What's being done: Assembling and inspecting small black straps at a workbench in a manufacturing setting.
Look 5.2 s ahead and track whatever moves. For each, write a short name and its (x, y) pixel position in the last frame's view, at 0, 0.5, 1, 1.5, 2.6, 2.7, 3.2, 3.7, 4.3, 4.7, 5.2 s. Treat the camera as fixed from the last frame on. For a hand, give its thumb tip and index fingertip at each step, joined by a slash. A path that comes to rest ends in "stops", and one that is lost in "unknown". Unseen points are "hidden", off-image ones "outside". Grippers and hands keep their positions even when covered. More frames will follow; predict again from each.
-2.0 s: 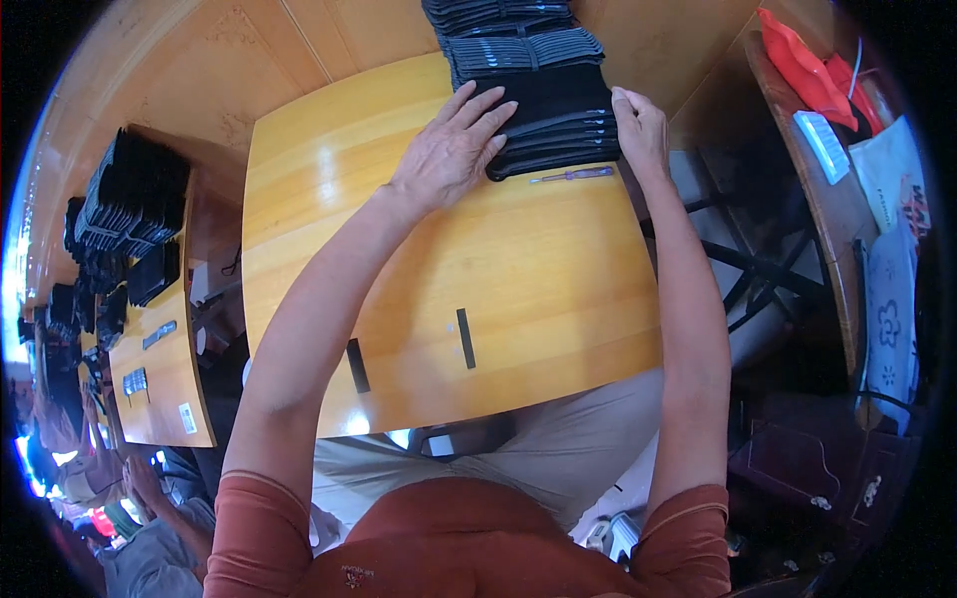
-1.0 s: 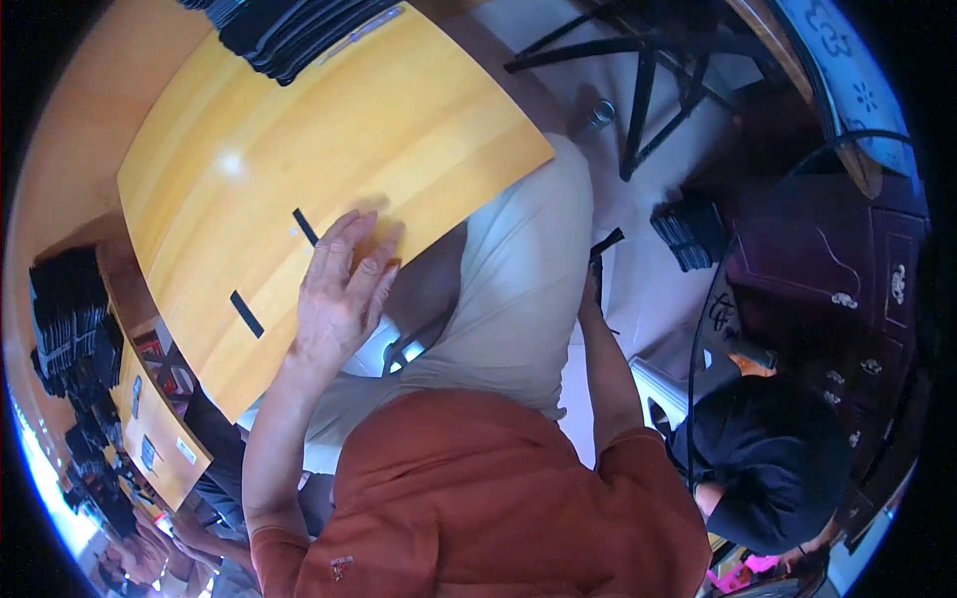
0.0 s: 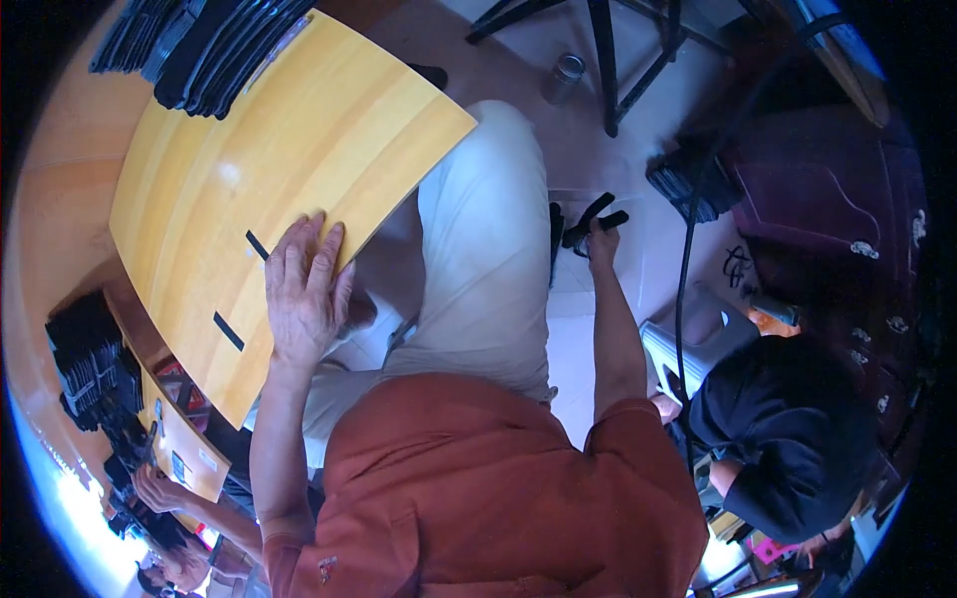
thick bundle of black straps: (559, 227) (580, 261) (595, 298) (549, 329) (481, 320) (443, 306) (305, 306) (181, 438) (225, 389) (240, 379) (244, 388)
thin bundle of black straps: (598, 226) (641, 240) (689, 287) (655, 271) (505, 328) (475, 309) (320, 307) (396, 95) (351, 142) (535, 175) (521, 236)
left hand: (347, 268)/(338, 226) (356, 267)/(346, 229) (603, 294)/(603, 253) (590, 270)/(592, 263) (474, 254)/(489, 250) (411, 235)/(433, 236) (342, 343)/(349, 316) (191, 443)/(198, 427) (249, 406)/(247, 385) (264, 397)/(257, 375) (270, 402)/(262, 379)
right hand: (593, 215)/(593, 214) (645, 229)/(638, 228) (701, 270)/(695, 263) (657, 251)/(663, 251) (486, 302)/(506, 234) (475, 316)/(491, 248) (365, 344)/(336, 311) (422, 142)/(432, 86) (385, 170)/(384, 133) (525, 222)/(545, 201) (500, 267)/(504, 255)

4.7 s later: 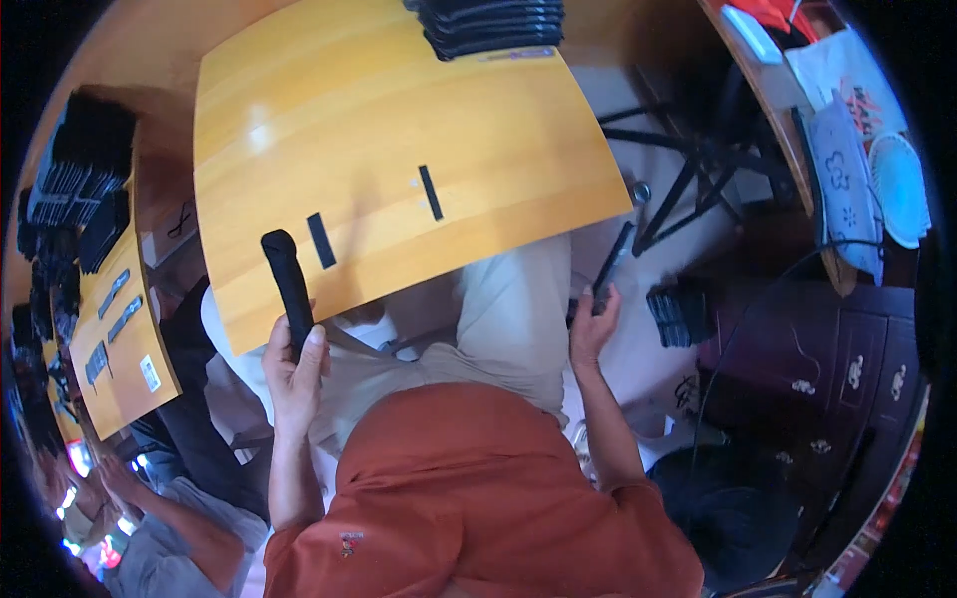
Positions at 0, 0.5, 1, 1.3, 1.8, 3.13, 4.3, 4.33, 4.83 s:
thick bundle of black straps: (295, 296) (307, 306) (328, 308) (346, 301) (394, 295) (415, 292) (273, 318) (262, 314) (252, 350)
thin bundle of black straps: (610, 260) (557, 303) (520, 332) (528, 304) hidden hidden hidden hidden hidden
small purple screwdriver: (519, 55) (519, 55) (519, 55) (519, 55) (519, 55) (447, 238) (396, 352) (387, 369) (373, 390)
left hand: (318, 329)/(313, 303) (336, 336)/(326, 309) (354, 340)/(345, 312) (374, 342)/(362, 309) (381, 352)/(368, 307) (417, 332)/(415, 318) (271, 323)/(313, 308) (264, 322)/(302, 303) (165, 327)/(204, 335)
right hand: (588, 290)/(606, 282) (514, 324)/(519, 316) (521, 344)/(526, 335) (526, 325)/(537, 311) (601, 146)/(605, 131) (384, 256)/(396, 254) (345, 366)/(338, 293) (345, 364)/(336, 299) (347, 358)/(324, 330)

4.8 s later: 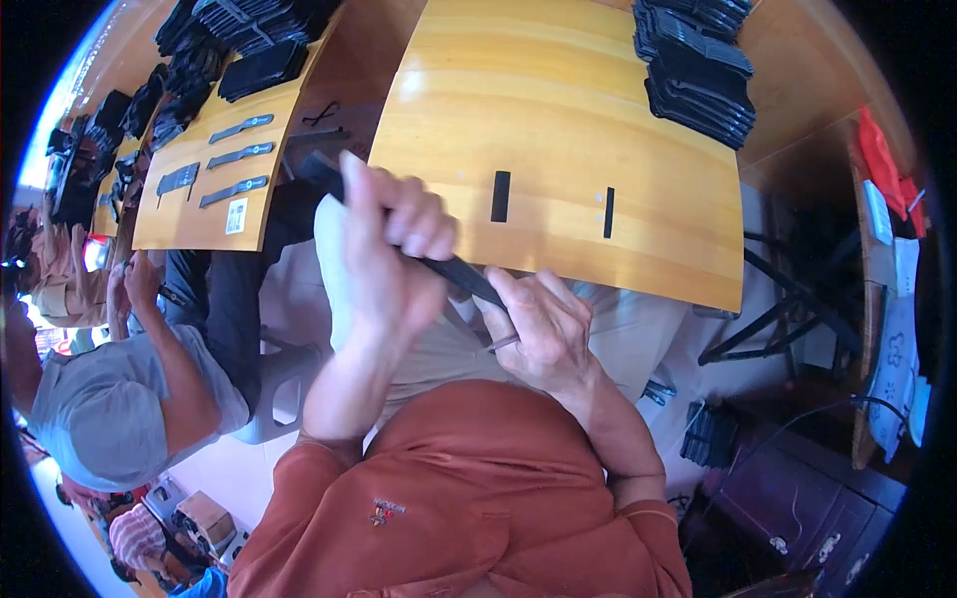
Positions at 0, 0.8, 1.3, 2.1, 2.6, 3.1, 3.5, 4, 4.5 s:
thick bundle of black straps: (419, 242) (416, 217) (406, 225) (362, 245) (359, 245) (354, 282) (358, 265) (367, 254) (384, 265)
small purple screwdriver: (505, 342) (527, 311) (512, 290) (473, 289) (464, 277) (456, 266) hidden hidden hidden
left hand: (352, 164)/(391, 198) (498, 250)/(499, 224) (482, 268)/(486, 235) (453, 282)/(449, 243) (449, 272)/(441, 237) (450, 273)/(432, 238) (452, 269)/(437, 236) (462, 276)/(456, 242) (476, 277)/(464, 242)
right hand: (484, 305)/(492, 267) (511, 273)/(515, 239) (492, 296)/(492, 241) (495, 298)/(478, 265) (491, 292)/(472, 262) (493, 293)/(466, 255) (507, 284)/(481, 253) (499, 286)/(481, 258) (516, 284)/(503, 249)

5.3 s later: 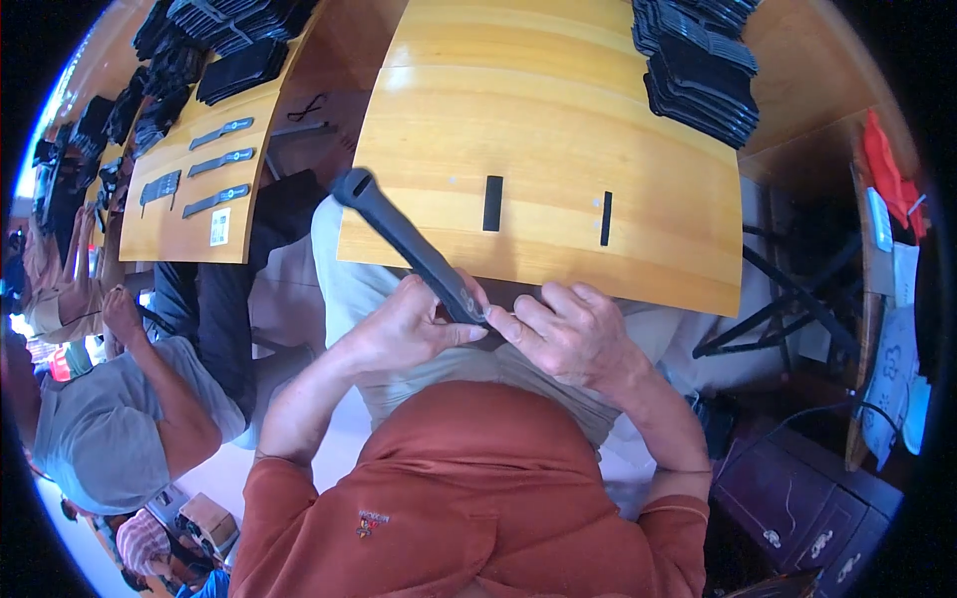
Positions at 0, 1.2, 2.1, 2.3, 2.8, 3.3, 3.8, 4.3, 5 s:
thick bundle of black straps: (411, 247) (510, 257) (369, 296) (374, 296) (383, 293) (369, 291) (344, 246) (360, 264) (356, 277)
small purple screwdriver: hidden (582, 314) hidden hidden (405, 130) (405, 135) (454, 285) (464, 303) (468, 304)
single black strap with logo: hidden (516, 317) (532, 31) (447, 67) (408, 75) (403, 79) stops
left hand: (481, 327)/(476, 298) (476, 355)/(485, 343) (371, 365)/(386, 372) (368, 354)/(395, 360) (397, 360)/(416, 346) (412, 348)/(423, 331) (400, 276)/(403, 249) (435, 300)/(428, 261) (442, 301)/(430, 266)
right hand: (522, 331)/(498, 307) (534, 300)/(532, 295) outside (460, 83)/(457, 72) (403, 129)/(404, 121) (399, 140)/(403, 118) (457, 296)/(446, 269) (474, 316)/(466, 292) (483, 314)/(471, 292)

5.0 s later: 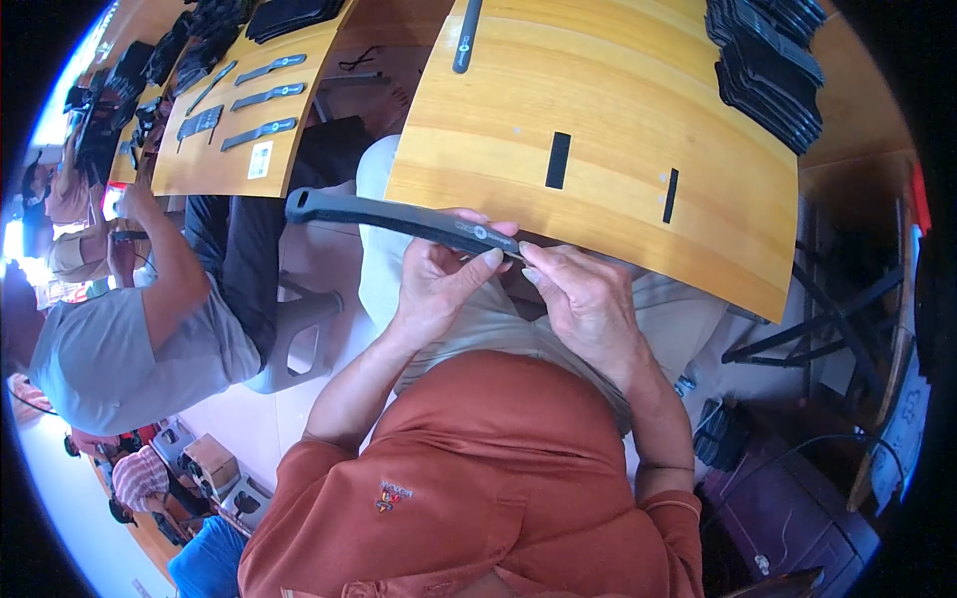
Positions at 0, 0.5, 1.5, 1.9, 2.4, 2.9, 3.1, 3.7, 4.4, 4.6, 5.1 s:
thick bundle of black straps: (404, 218) (398, 243) (414, 219) (447, 228) (462, 212) (468, 227) (503, 256) (509, 285) (440, 255) (439, 251) (438, 233)
small purple screwdriver: (522, 262) (518, 257) hidden hidden hidden hidden hidden (798, 176) (520, 79) (507, 76) (498, 74)
single black strap with logo: hidden hidden hidden hidden hidden hidden (551, 311) (670, 192) (523, 27) (516, 23) (499, 16)
left hand: (494, 255)/(485, 217) (496, 255)/(479, 222) (510, 257)/(505, 229) (511, 302)/(510, 277) (522, 312)/(520, 281) (526, 321)/(528, 289) (519, 341)/(528, 318) (462, 348)/(469, 340) (441, 335)/(447, 321) (435, 313)/(454, 312) (448, 297)/(470, 282)
right hand: (535, 275)/(527, 249) (532, 270)/(526, 245) (545, 270)/(523, 238) (550, 317)/(530, 293) (539, 320)/(529, 294) (537, 315)/(532, 304) (555, 304)/(553, 300) (735, 143)/(721, 155) (516, 77)/(517, 72) (507, 73)/(504, 70) (499, 74)/(500, 65)

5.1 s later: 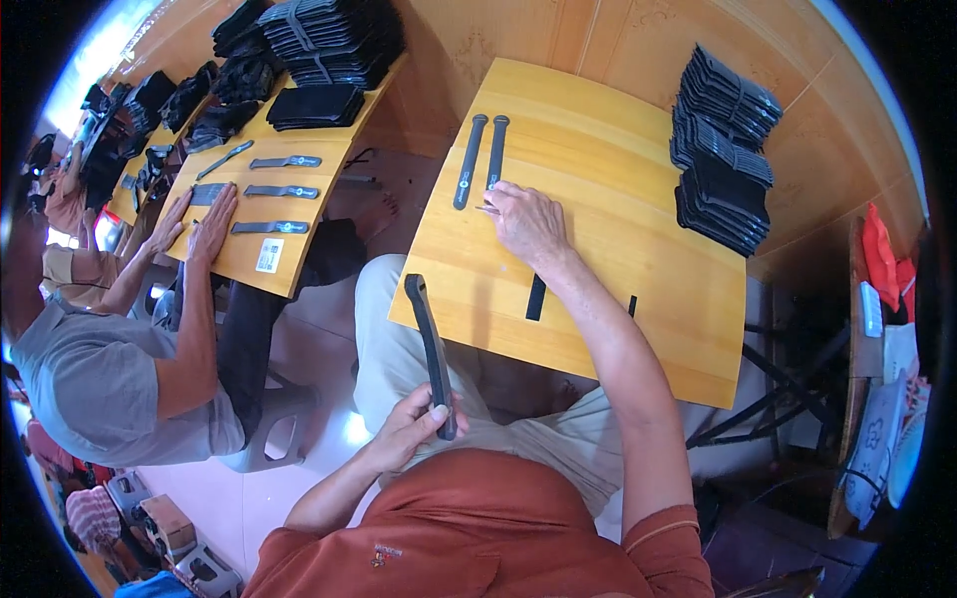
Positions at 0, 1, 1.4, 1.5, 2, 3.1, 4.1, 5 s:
thick bundle of black straps: (432, 354) (410, 330) (410, 339) (410, 339) (405, 344) (405, 368) stops
small purple screwdriver: (489, 209) (499, 388) (501, 389) (501, 390) (503, 390) (513, 381) (508, 392) (504, 390)
left hand: (440, 409)/(457, 397) (460, 370)/(457, 339) (468, 379)/(462, 343) (468, 379)/(462, 343) (470, 382)/(462, 346) (490, 397)/(475, 362) (487, 392)/(470, 357) (479, 390)/(468, 363)
right hand: (490, 210)/(491, 200) (503, 401)/(496, 378) (509, 400)/(498, 377) (509, 399)/(499, 376) (511, 401)/(500, 378) (526, 396)/(518, 374) (520, 407)/(515, 386) (513, 400)/(508, 381)

